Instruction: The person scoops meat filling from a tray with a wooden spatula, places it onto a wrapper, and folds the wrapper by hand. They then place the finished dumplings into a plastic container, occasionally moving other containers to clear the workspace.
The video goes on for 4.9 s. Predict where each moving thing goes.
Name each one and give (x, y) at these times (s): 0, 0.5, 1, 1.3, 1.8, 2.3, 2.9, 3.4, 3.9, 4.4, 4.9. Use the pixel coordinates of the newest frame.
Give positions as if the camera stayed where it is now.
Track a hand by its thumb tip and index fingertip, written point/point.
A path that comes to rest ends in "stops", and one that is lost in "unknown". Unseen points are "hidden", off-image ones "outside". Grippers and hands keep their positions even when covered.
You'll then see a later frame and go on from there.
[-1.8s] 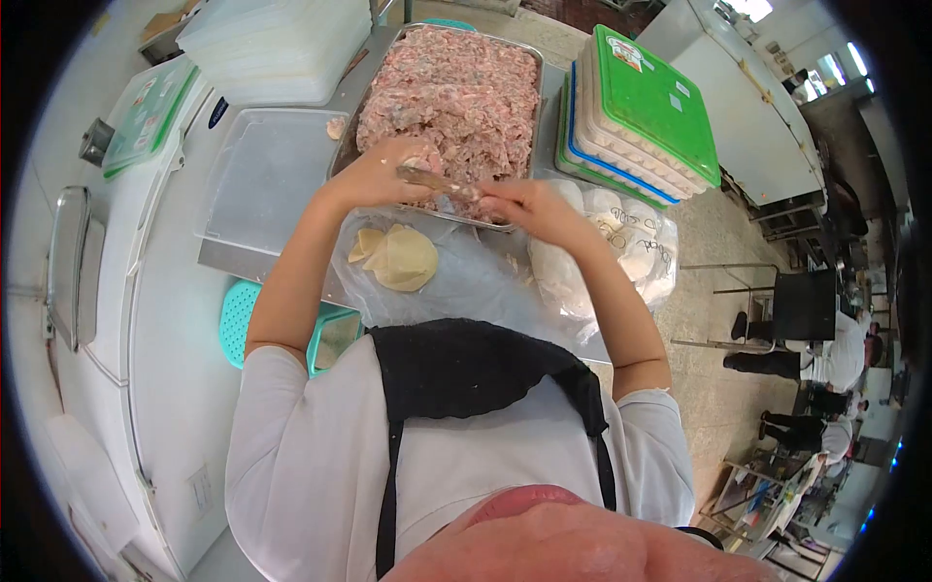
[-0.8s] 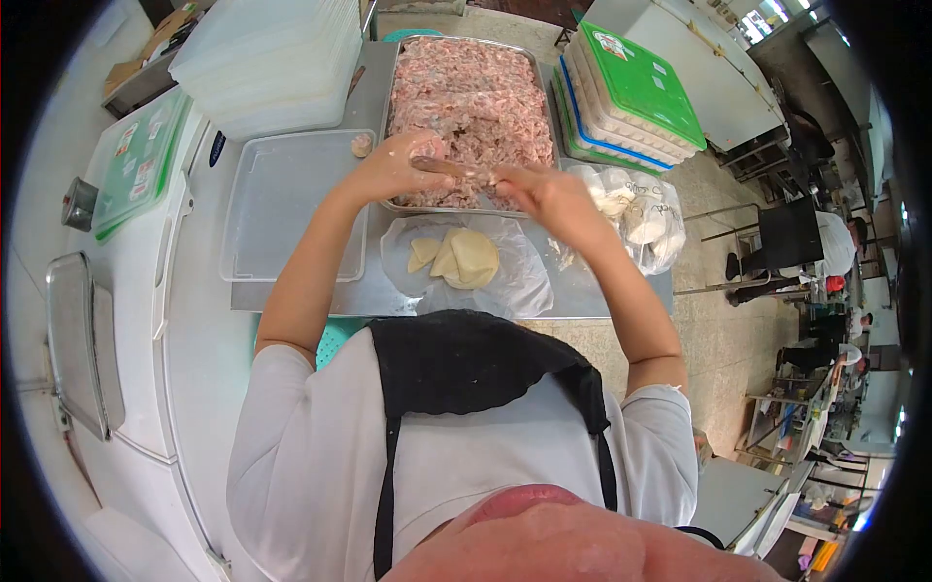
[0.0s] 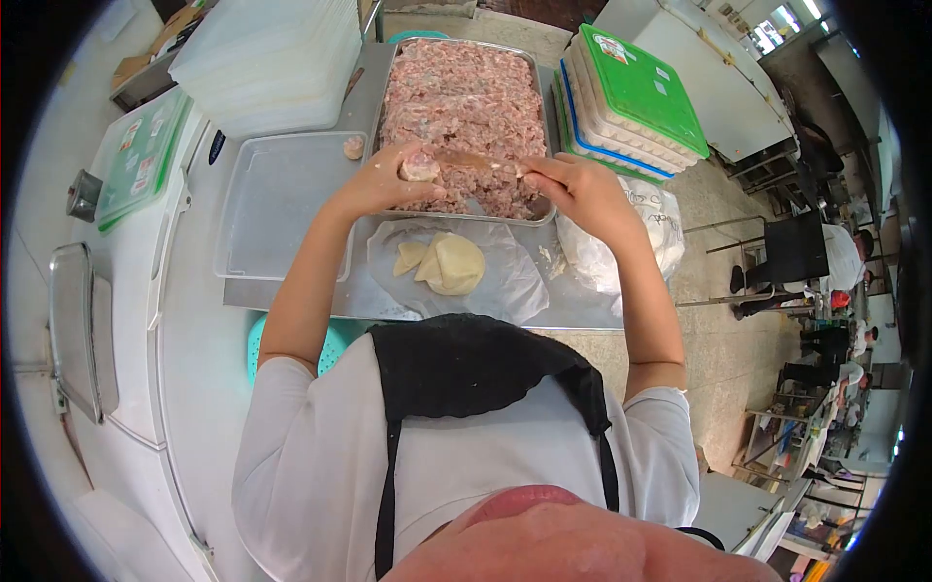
wooden spatula: (488, 164) (508, 182) (522, 196) (509, 199) (536, 209) (538, 186) (504, 213) (489, 208) (507, 207) (519, 212) (504, 180)
open-topped meat dumpling: (419, 167) (333, 154) (337, 143) (340, 144) (333, 160) stops
round wrapper made into a dumpling: hidden hidden hidden hidden hidden (436, 251) (429, 230) (433, 236) (469, 207) (412, 187) (475, 170)
left hand: (438, 185)/(430, 158) (342, 166)/(332, 147) (341, 148)/(329, 128) (342, 150)/(333, 120) (318, 176)/(311, 149) (446, 251)/(444, 244) (412, 221)/(417, 221) (409, 219)/(416, 215) (460, 203)/(463, 201) (389, 164)/(406, 154) (443, 139)/(474, 132)
right hand: (530, 180)/(527, 164) (533, 206)/(532, 191) (540, 222)/(540, 215) (533, 213)/(537, 221) (557, 206)/(569, 208) (558, 184)/(568, 183) (527, 216)/(531, 213) (497, 204)/(508, 210) (500, 183)/(493, 198) (520, 226)/(522, 220) (515, 191)/(506, 196)

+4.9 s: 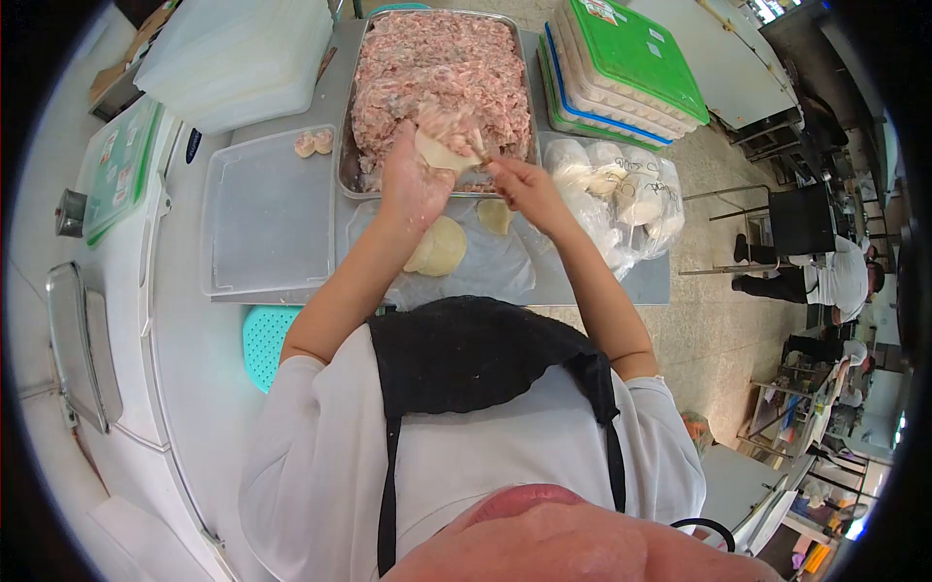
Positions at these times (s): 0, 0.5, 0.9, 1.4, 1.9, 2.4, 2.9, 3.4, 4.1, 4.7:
wooden spatula: (479, 154) (465, 157) (497, 126) (471, 157) (447, 169) (488, 169) (470, 159) (480, 155) (498, 154) (430, 158)
round wrapper made into a dumpling: (444, 145) (409, 138) (421, 106) (418, 144) (395, 154) (405, 146) (402, 146) (398, 148) (418, 149) (387, 157)
left hand: (406, 116)/(441, 105) (364, 104)/(415, 101) (412, 102)/(423, 91) (430, 159)/(435, 114) (414, 164)/(416, 129) (416, 157)/(417, 142) (418, 146)/(404, 132) (421, 159)/(413, 138) (438, 164)/(432, 138) (417, 173)/(400, 152)
right hand: (491, 165)/(483, 170) (502, 170)/(500, 153) (525, 144)/(519, 132) (515, 183)/(505, 168) (493, 197)/(482, 180) (508, 181)/(511, 178) (504, 188)/(503, 168) (519, 182)/(509, 160) (533, 173)/(530, 162) (486, 169)/(482, 151)

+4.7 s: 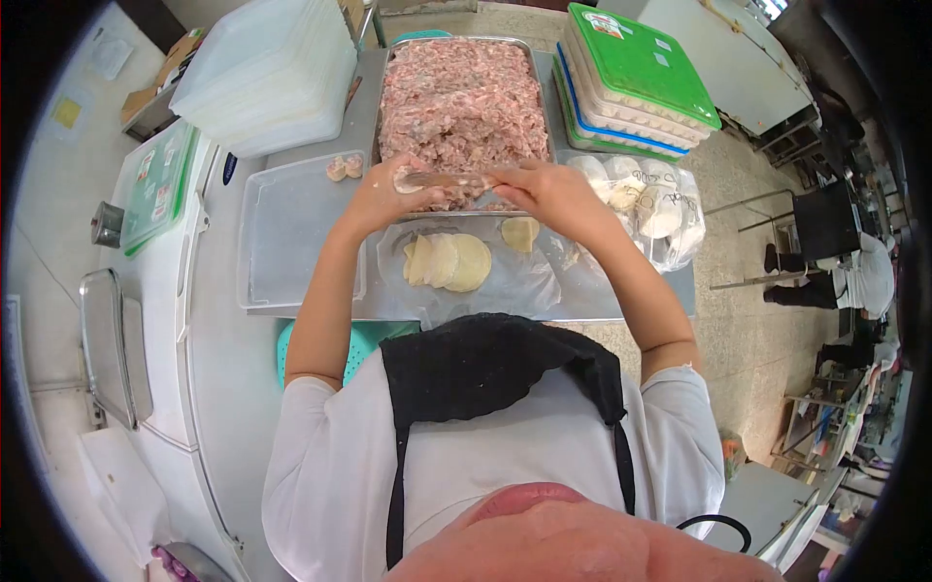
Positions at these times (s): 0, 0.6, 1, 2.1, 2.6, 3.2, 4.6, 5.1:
wooden spatula: (449, 179) (497, 169) (503, 170) (516, 205) (510, 205) (529, 207) (470, 160) (528, 204)
round wrapper made into a dumpling: (409, 179) (321, 188) (318, 170) stops
round wrapper made into a dumpling: (520, 233) (520, 233) (520, 233) (525, 232) (517, 241) (452, 254) (397, 163) (390, 164)
left hand: (438, 194)/(423, 174) (330, 194)/(322, 178) (322, 171)/(300, 142) (514, 249)/(521, 241) (521, 247)/(516, 244) (447, 235)/(462, 237) (364, 134)/(392, 140) (412, 179)/(400, 132)
right hand: (500, 187)/(496, 170) (528, 191)/(529, 174) (531, 192)/(535, 181) (537, 206)/(546, 206) (532, 208)/(535, 207) (545, 204)/(561, 206) (521, 182)/(521, 167) (553, 197)/(566, 204)

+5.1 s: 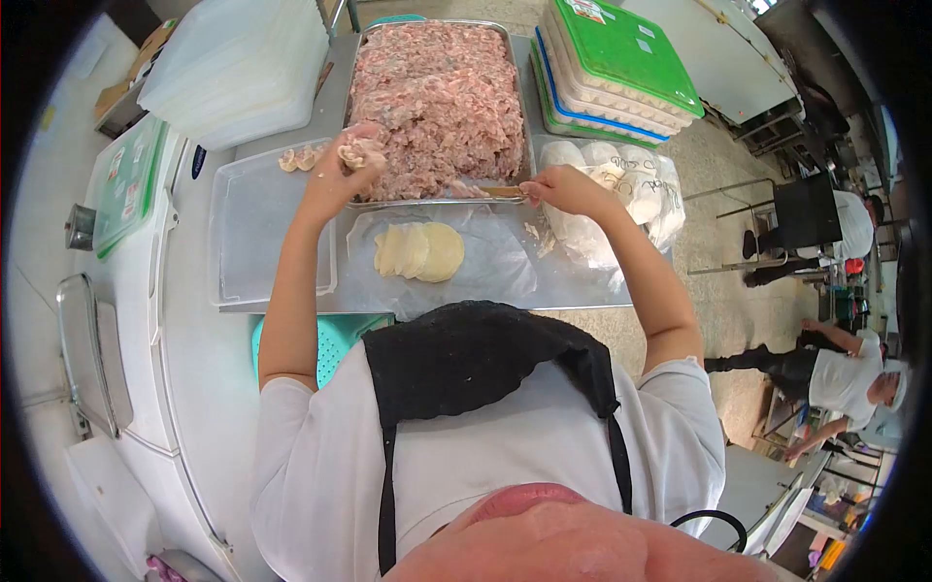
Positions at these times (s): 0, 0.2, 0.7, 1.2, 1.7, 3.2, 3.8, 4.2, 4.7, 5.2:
wooden spatula: (502, 191) (482, 145) (440, 172) (471, 173) (438, 155) (445, 132) (491, 134) (439, 162) (402, 165) (488, 166)
round wrapper made into a dumpling: (358, 151) (400, 149) (399, 164) (380, 160) (384, 159) (384, 145) (393, 160) (393, 170) (371, 164) (266, 178)
left hand: (381, 166)/(368, 118) (418, 163)/(412, 120) (422, 184)/(428, 155) (396, 172)/(380, 132) (414, 167)/(402, 146) (385, 146)/(392, 101) (408, 176)/(416, 114) (419, 184)/(412, 158) (401, 177)/(390, 153) (277, 178)/(264, 159)
right hand: (528, 183)/(542, 190) (512, 155)/(507, 171) (489, 184)/(481, 171) (497, 177)/(498, 169) (481, 170)/(474, 154) (484, 160)/(480, 143) (520, 153)/(515, 142) (495, 166)/(489, 152) (463, 168)/(454, 152) (512, 180)/(513, 168)

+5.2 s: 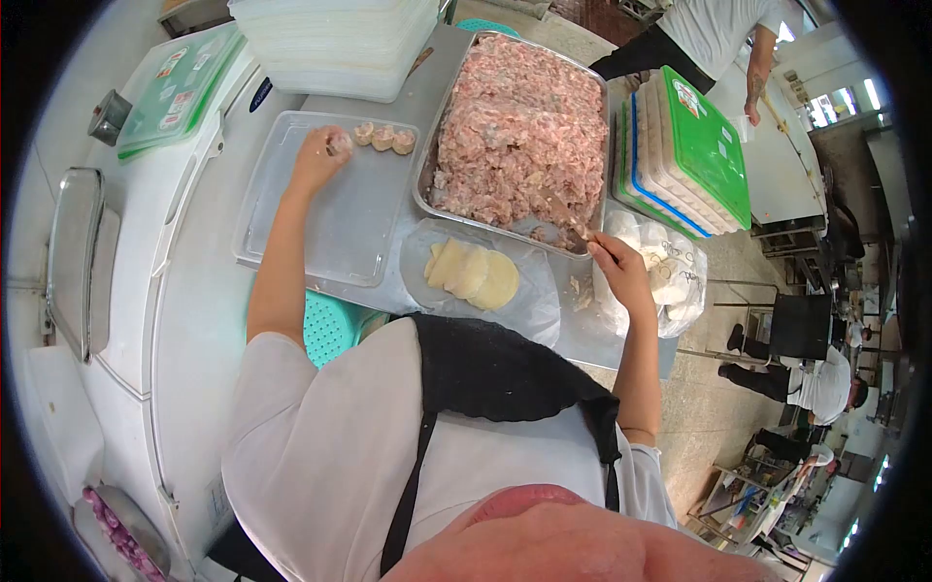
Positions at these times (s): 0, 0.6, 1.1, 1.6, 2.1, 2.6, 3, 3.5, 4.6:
wooden spatula: (574, 223) (551, 235) (498, 204) (505, 200) (492, 210) (469, 210) (478, 212) (533, 203) (534, 206)
round wrapper made into a dumpling: hidden hidden (453, 261) (457, 259) (459, 253) (469, 269) (473, 275) (496, 232) (492, 186)
left hand: (349, 148)/(342, 122) (355, 132)/(345, 94) (450, 255)/(451, 239) (444, 252)/(444, 247) (455, 228)/(458, 233) (472, 248)/(471, 250) (479, 269)/(478, 262) (493, 214)/(501, 213) (445, 134)/(493, 142)
right hand: (592, 244)/(593, 232) (572, 231)/(571, 225) (507, 199)/(518, 202) (516, 198)/(521, 204) (508, 206)/(510, 217) (492, 218)/(498, 216) (494, 210)/(511, 213) (526, 216)/(522, 218) (567, 233)/(572, 222)

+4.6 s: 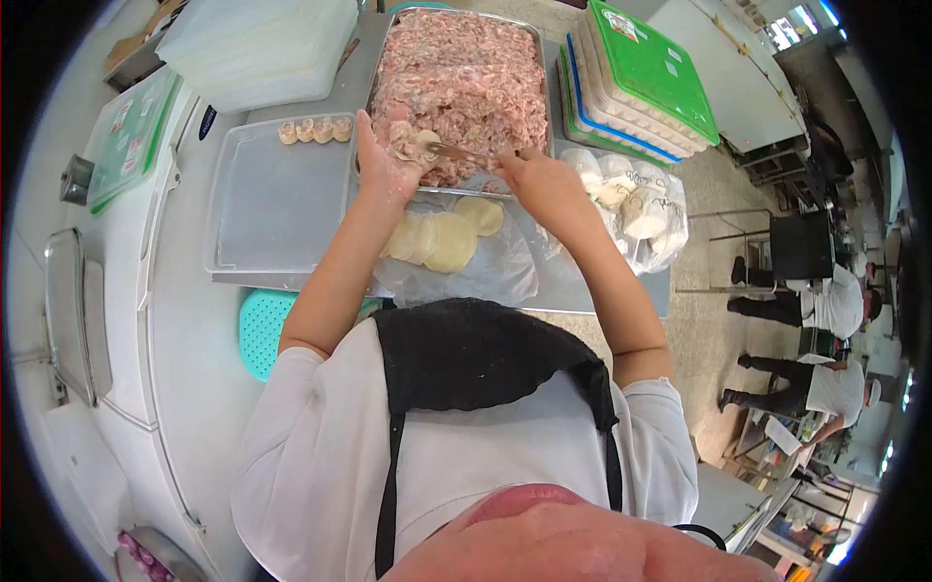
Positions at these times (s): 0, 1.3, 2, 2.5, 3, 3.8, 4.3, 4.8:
wooden spatula: (463, 154) (514, 155) (441, 135) (472, 144) (487, 170) (475, 149) (510, 194) (463, 173)
round wrapper made into a dumpling: (412, 144) (434, 143) (369, 144) (306, 147) (267, 134) (275, 134) stops
round pale yellow wrapper: (479, 215) (479, 215) (479, 215) (479, 215) (479, 215) (479, 215) (496, 217) (454, 231)
left hand: (360, 108)/(411, 104) (464, 160)/(443, 127) (394, 167)/(382, 131) (322, 158)/(316, 133) (273, 138)/(252, 110) (475, 209)/(484, 176) (494, 225)/(488, 220) (455, 208)/(456, 201)
right hand: (503, 173)/(508, 161) (541, 156)/(537, 145) (468, 150)/(467, 134) (497, 171)/(500, 158) (501, 202)/(503, 192) (505, 162)/(510, 160) (539, 197)/(540, 197) (485, 182)/(485, 180)

